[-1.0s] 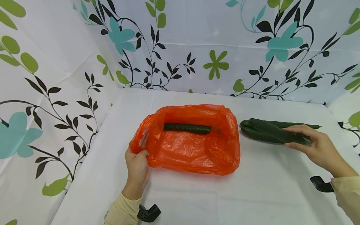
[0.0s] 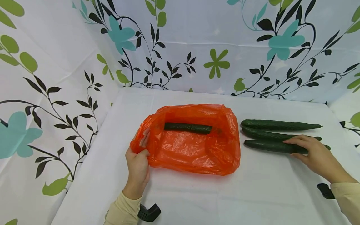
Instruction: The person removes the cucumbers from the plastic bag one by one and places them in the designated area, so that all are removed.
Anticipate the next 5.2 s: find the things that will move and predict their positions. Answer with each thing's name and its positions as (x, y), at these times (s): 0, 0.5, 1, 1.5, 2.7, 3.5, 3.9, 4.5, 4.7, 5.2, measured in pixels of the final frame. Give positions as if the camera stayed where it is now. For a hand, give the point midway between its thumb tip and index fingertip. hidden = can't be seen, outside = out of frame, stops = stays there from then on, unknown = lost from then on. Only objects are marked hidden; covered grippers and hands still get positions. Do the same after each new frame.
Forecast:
right hand: (285, 149) (284, 150) (284, 149) (283, 149) (222, 130) (180, 133) (179, 127) (180, 128) (182, 128) (185, 128)

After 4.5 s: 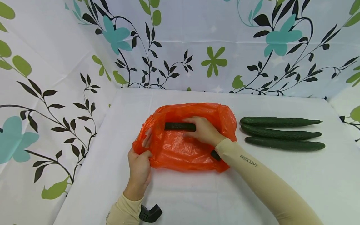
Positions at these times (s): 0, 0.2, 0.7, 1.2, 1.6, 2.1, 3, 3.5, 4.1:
dark green cucumber: (188, 127) (188, 127) (187, 127) (191, 129) (186, 135) (185, 137) (184, 130) (199, 112) (251, 94)
right hand: (179, 128) (181, 128) (184, 127) (187, 129) (189, 133) (189, 135) (185, 132) (191, 123) (228, 110)

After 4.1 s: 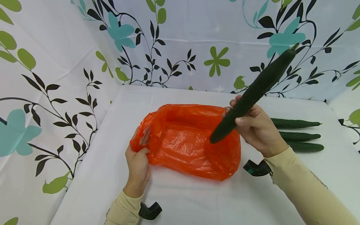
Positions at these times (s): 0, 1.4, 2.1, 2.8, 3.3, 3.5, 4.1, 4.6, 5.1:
dark green cucumber: (254, 94) (306, 131) (287, 150) (289, 152) (288, 152) (289, 154) (288, 153) (288, 156) (287, 157)
left hand: (141, 138) (137, 136) (138, 137) (139, 138) (140, 137) (140, 137) (142, 139) (137, 131) (121, 118)
right hand: (231, 109) (296, 135) (283, 152) (283, 153) (284, 154) (284, 154) (284, 155) (280, 151) (280, 141)

